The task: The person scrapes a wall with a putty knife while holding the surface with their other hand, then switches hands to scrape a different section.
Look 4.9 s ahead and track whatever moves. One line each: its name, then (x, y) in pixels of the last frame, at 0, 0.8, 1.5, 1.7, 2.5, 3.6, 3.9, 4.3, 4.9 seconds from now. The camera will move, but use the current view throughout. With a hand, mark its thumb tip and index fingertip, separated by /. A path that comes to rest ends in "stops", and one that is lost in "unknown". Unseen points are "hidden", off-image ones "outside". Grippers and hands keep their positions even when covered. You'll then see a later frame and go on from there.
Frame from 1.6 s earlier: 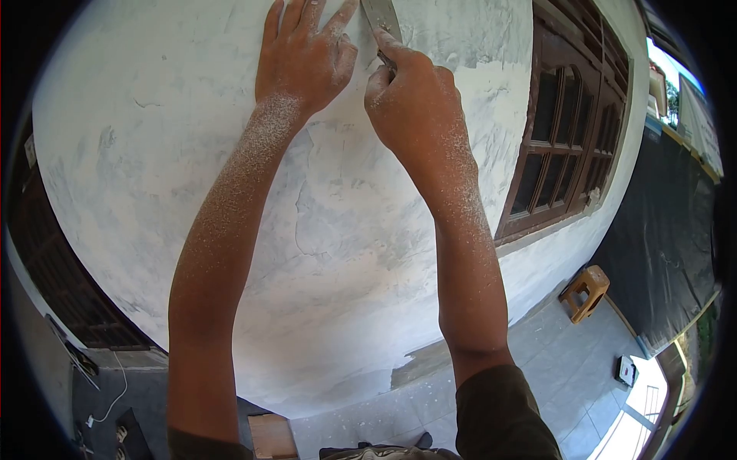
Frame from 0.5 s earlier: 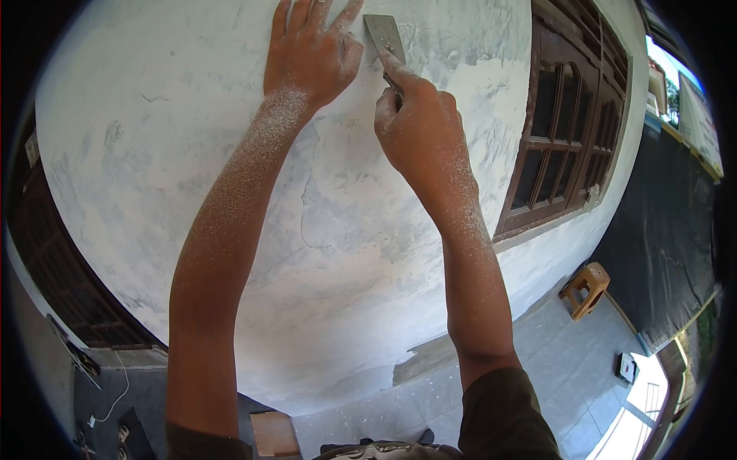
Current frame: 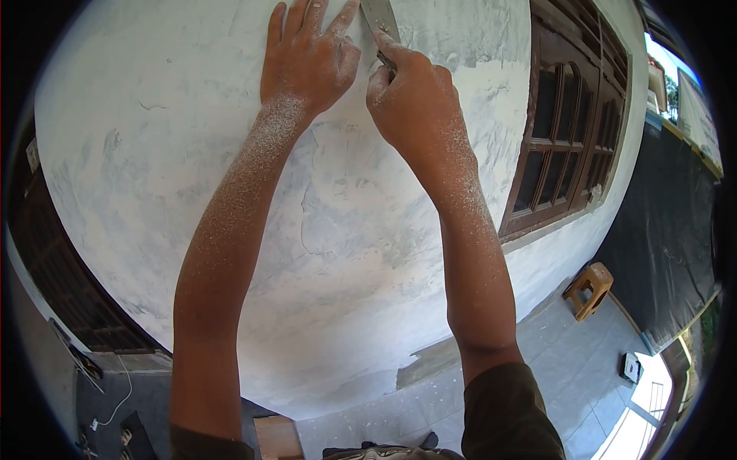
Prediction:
metal putty knife: (383, 28) (387, 56) (385, 47) (385, 32) (386, 55) (386, 20) (384, 18) (384, 29) (385, 19)
right hand: (388, 79)/(386, 49) (388, 100)/(387, 71) (390, 91)/(386, 62) (390, 77)/(386, 48) (394, 101)/(388, 66) (389, 63)/(384, 35) (385, 63)/(382, 37) (387, 70)/(382, 43) (389, 63)/(386, 35)

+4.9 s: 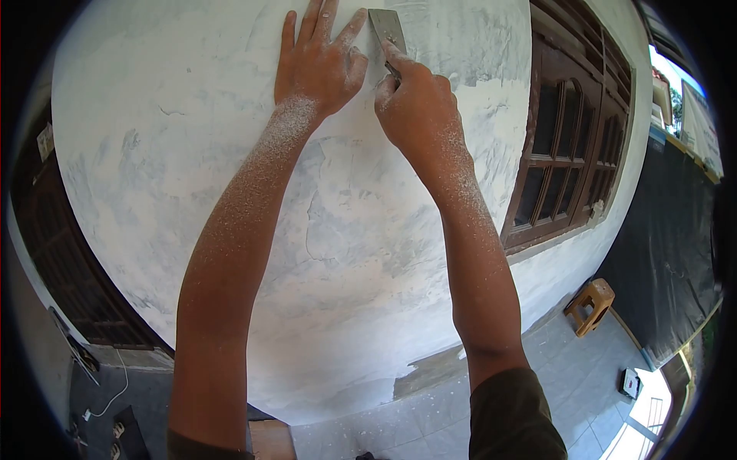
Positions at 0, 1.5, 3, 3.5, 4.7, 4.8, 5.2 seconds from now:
metal putty knife: (389, 41) (390, 74) (388, 42) (392, 84) (388, 39) (391, 65) (390, 78)
right hand: (392, 84)/(390, 56) (393, 120)/(389, 93) (392, 94)/(388, 63) (397, 127)/(394, 95) (392, 79)/(390, 51) (394, 107)/(394, 81) (395, 121)/(390, 91)

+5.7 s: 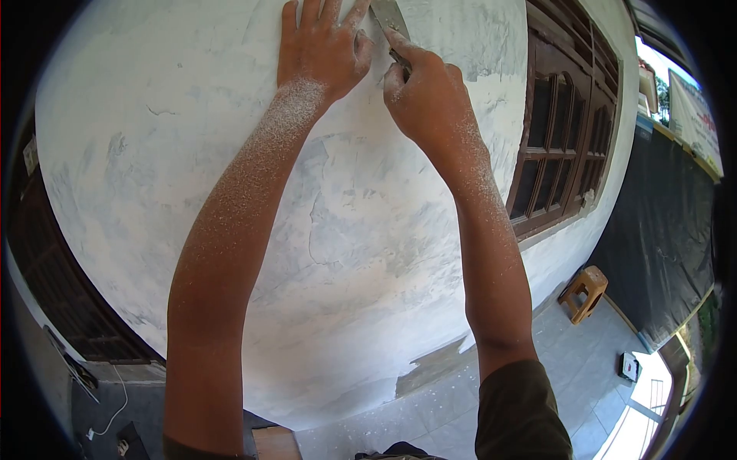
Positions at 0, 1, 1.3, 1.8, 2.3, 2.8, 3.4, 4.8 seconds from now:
metal putty knife: (393, 26) (394, 31) (394, 26) (393, 56) (391, 24) (392, 43) (390, 50) (390, 25)
right hand: (401, 72)/(393, 44) (399, 74)/(395, 43) (396, 69)/(393, 40) (399, 103)/(395, 67) (393, 70)/(390, 36) (396, 91)/(393, 61) (395, 90)/(391, 62) (394, 69)/(390, 41)

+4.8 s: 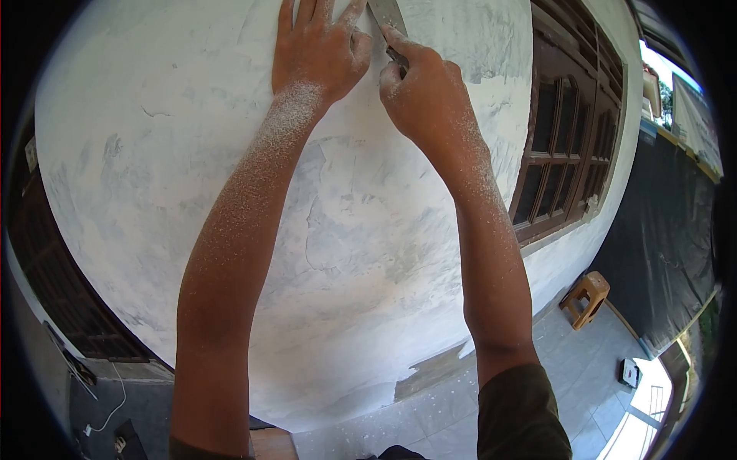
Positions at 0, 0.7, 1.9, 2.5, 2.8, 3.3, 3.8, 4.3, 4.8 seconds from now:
metal putty knife: (390, 24) (392, 18) (395, 28) (393, 37) (393, 32) (394, 4) (392, 33) (390, 3) (394, 26)
right hand: (394, 69)/(390, 41) (393, 61)/(392, 29) (400, 68)/(394, 36) (398, 81)/(392, 50) (398, 77)/(394, 43) (399, 47)/(393, 16) (398, 75)/(394, 50) (394, 44)/(388, 11) (398, 70)/(393, 35)

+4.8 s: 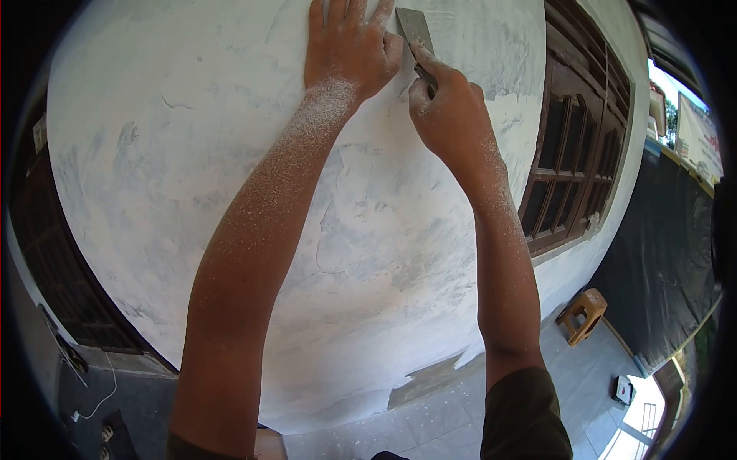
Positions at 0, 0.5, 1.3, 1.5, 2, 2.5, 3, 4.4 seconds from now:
metal putty knife: (418, 40) (416, 18) (415, 53) (418, 16) (417, 19) (416, 52) (413, 44) (412, 25)
right hand: (420, 84)/(416, 49) (416, 62)/(415, 34) (416, 99)/(414, 65) (416, 46)/(414, 14) (417, 51)/(415, 19) (413, 103)/(413, 64) (408, 98)/(412, 55) (409, 70)/(410, 42)

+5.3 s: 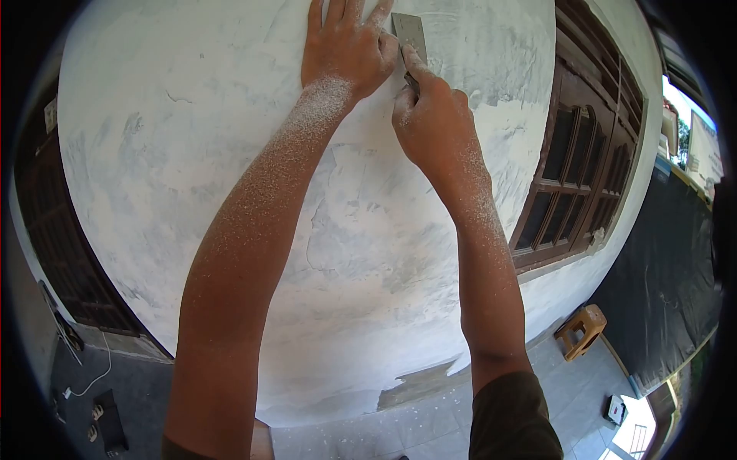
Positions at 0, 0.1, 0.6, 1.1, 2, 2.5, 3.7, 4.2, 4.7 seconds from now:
metal putty knife: (411, 45) (413, 18) (410, 38) (409, 8) (413, 11) (415, 17) (415, 37) (413, 64) (414, 20)
left hand: (380, 30)/outside (381, 32)/outside (383, 31)/outside (382, 29)/outside (384, 28)/outside (380, 28)/outside (376, 28)/outside (380, 30)/outside (378, 32)/(379, 7)
right hand: (411, 92)/(410, 63) (414, 60)/(412, 32) (400, 75)/(409, 47) (408, 47)/(410, 23) (395, 49)/(409, 23) (403, 54)/(415, 30) (416, 84)/(413, 51) (407, 121)/(412, 81) (397, 61)/(414, 22)

